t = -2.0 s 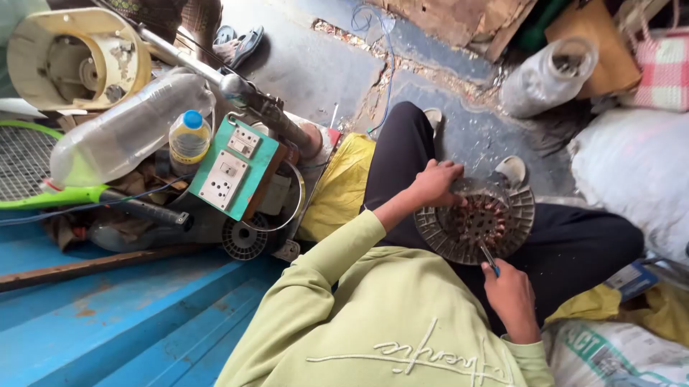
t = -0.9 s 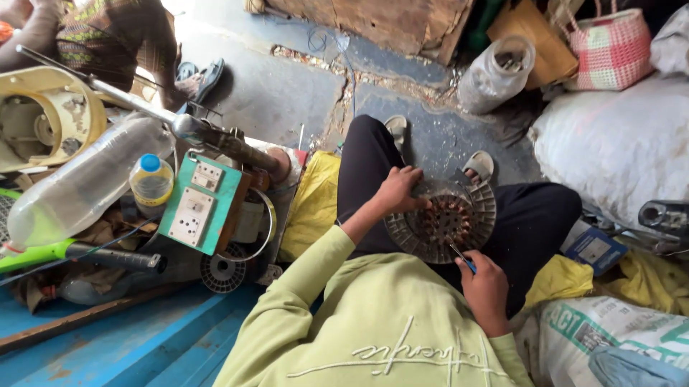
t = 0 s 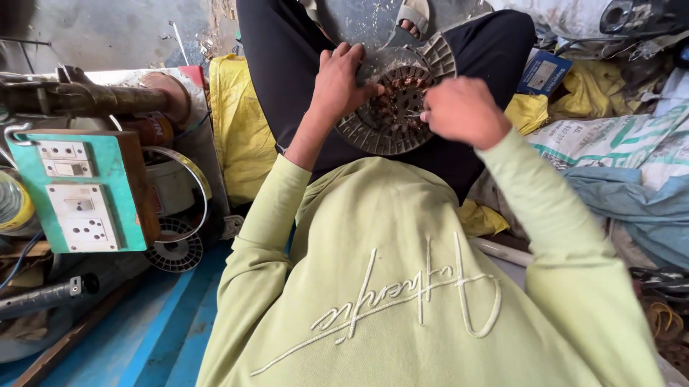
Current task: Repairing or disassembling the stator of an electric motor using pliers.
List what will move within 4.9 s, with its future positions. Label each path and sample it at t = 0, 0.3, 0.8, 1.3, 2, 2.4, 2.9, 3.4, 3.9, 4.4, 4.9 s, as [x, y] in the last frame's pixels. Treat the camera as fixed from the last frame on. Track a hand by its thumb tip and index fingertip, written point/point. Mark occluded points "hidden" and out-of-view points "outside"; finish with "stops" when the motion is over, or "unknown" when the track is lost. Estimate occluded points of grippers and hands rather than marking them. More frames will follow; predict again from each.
small blue-handled screwdriver: [424, 112] [437, 120] [526, 153] [529, 154] [537, 157] [537, 157] hidden hidden hidden hidden hidden
left hand: [377, 91]/[361, 58] [376, 92]/[357, 58] [402, 121]/[378, 53] [369, 83]/[344, 42] [365, 106]/[339, 64] [396, 124]/[388, 53] [404, 133]/[392, 56] [405, 136]/[398, 57] [379, 66]/[359, 26] [371, 71]/[355, 35] [373, 64]/[355, 38]
right hand: [423, 113]/[438, 113] [435, 126]/[443, 122] [514, 149]/[519, 156] [493, 107]/[519, 93] [380, 134]/[388, 73] [375, 127]/[415, 69] [384, 131]/[409, 82] [459, 105]/[495, 79] [499, 154]/[494, 156] [486, 164]/[485, 160] [513, 160]/[513, 159]

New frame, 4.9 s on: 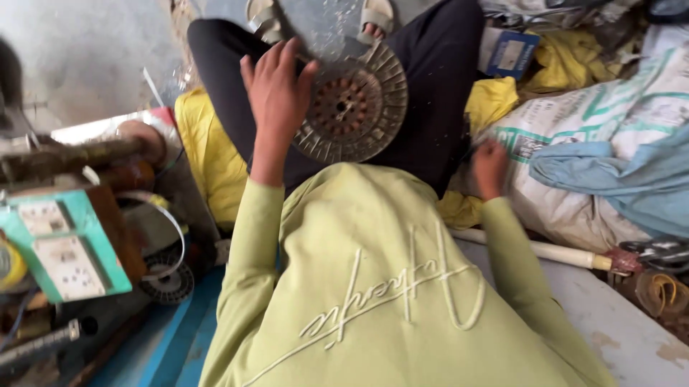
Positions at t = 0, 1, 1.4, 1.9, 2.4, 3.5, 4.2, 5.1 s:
round motor stator with copper windings: [342, 104] [329, 97] [331, 93] [323, 98] [321, 96] [325, 89] [329, 84] [330, 85]
blue-handled needle-nose pliers: hidden [374, 138] [371, 133] [370, 134] [370, 129] [381, 126] stops
left hand: [314, 62]/[292, 39] [319, 40]/[312, 44] [321, 38]/[313, 58] [309, 43]/[307, 60] [304, 38]/[303, 63] stops
right hand: [483, 142]/[483, 141] [378, 148]/[376, 128] [375, 143]/[372, 124] [374, 142]/[369, 124] [372, 138]/[367, 122] [389, 153]/[393, 119] [392, 156]/[384, 136] [390, 146]/[386, 107]

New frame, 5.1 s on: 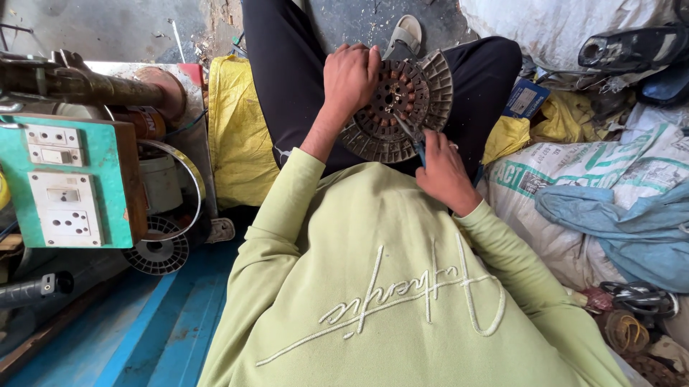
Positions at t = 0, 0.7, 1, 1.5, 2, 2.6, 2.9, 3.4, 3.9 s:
blue-handled needle-nose pliers: [419, 141] [411, 140] [418, 137] [423, 131] [424, 133] [420, 134] [438, 129] [450, 131] [434, 146]
left hand: [376, 46]/[366, 68] [371, 47]/[361, 68] [374, 49]/[363, 70] [372, 48]/[361, 70] [391, 49]/[376, 36] [386, 70]/[368, 68] [381, 67]/[365, 64] [389, 62]/[371, 59] [392, 58]/[372, 61]
right hand: [424, 165]/[428, 128] [420, 175]/[418, 161] [435, 168]/[420, 157] [408, 151]/[424, 149] [418, 149]/[428, 147] [422, 147]/[426, 142] [434, 139]/[441, 135] [461, 158]/[448, 148] [453, 178]/[429, 163]

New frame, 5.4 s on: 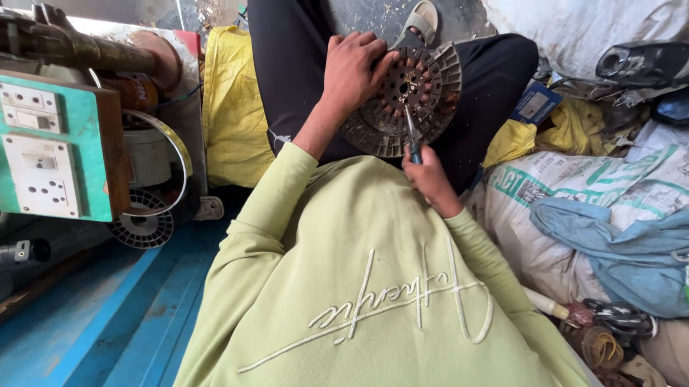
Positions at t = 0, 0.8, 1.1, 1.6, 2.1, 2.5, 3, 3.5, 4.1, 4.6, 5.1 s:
round motor stator with copper windings: [403, 86] [412, 78] [405, 86] [393, 92] [398, 101] [399, 97] [400, 98] [399, 97] [400, 91] [410, 95] [398, 100]
blue-handled needle-nose pliers: [415, 140] [431, 124] [418, 133] [444, 125] [451, 125] [445, 148] [425, 159] [421, 158] [419, 144] [423, 136] [419, 142]
left hand: [396, 52]/[382, 52] [392, 49]/[376, 55] [389, 53]/[375, 56] [380, 60]/[369, 59] [375, 79]/[359, 70] [399, 39]/[387, 35] [402, 43]/[384, 51] [400, 41]/[386, 48] [390, 37]/[373, 57] [383, 54]/[375, 59] [390, 51]/[376, 70]
right hand: [405, 166]/[407, 157] [438, 135]/[441, 115] [411, 160]/[417, 147] [449, 162]/[439, 143] [466, 145]/[441, 130] [463, 179]/[437, 161] [439, 189]/[420, 171] [432, 185]/[416, 168] [419, 161]/[427, 138] [425, 144]/[429, 132] [414, 170]/[412, 154]

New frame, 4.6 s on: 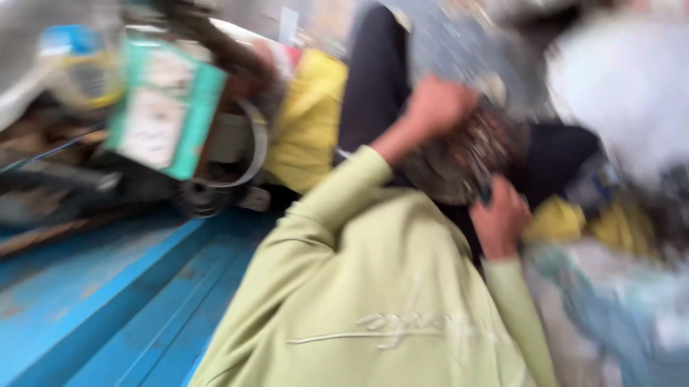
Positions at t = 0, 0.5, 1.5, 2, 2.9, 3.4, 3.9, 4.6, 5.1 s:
blue-handled needle-nose pliers: [483, 185] [476, 190] [508, 196] [528, 170] [481, 210] [466, 206] [460, 200] [462, 185] [476, 191]
right hand: [483, 194]/[491, 183] [464, 215]/[466, 200] [490, 217]/[495, 204] [521, 194]/[518, 179] [489, 240]/[469, 221] [473, 234]/[459, 217] [454, 223]/[451, 205] [454, 201]/[470, 200] [476, 218]/[471, 209]

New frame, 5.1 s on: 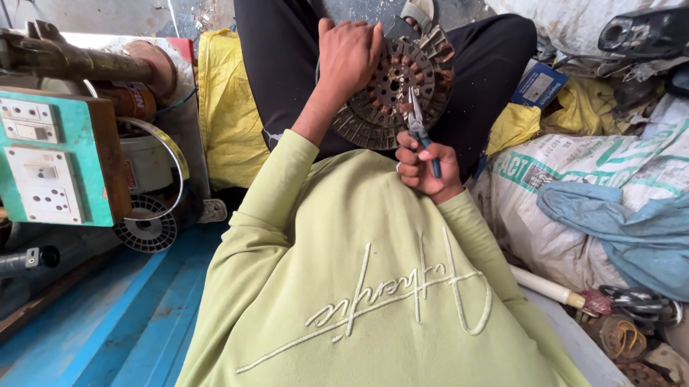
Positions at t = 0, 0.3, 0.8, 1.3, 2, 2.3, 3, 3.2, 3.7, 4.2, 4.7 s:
blue-handled needle-nose pliers: [418, 127] [413, 136] [443, 135] [441, 138] [447, 140] [446, 143] [433, 146] [429, 142] [430, 138] [436, 144] [426, 150]
left hand: [380, 24]/[371, 44] [379, 27]/[369, 46] [375, 26]/[369, 21] [403, 110]/[407, 95] [394, 98]/[395, 96] [418, 85]/[418, 79] [406, 28]/[402, 18] [403, 37]/[393, 27] [405, 87]/[415, 68] [448, 74]/[449, 72] [414, 38]/[423, 28]
right hand: [427, 155]/[420, 147] [404, 165]/[407, 151] [451, 158]/[437, 152] [454, 162]/[433, 153] [456, 167]/[437, 155] [453, 171]/[435, 157] [446, 178]/[428, 164] [446, 174]/[424, 160] [445, 168]/[424, 156] [446, 177]/[428, 163] [439, 179]/[422, 167]

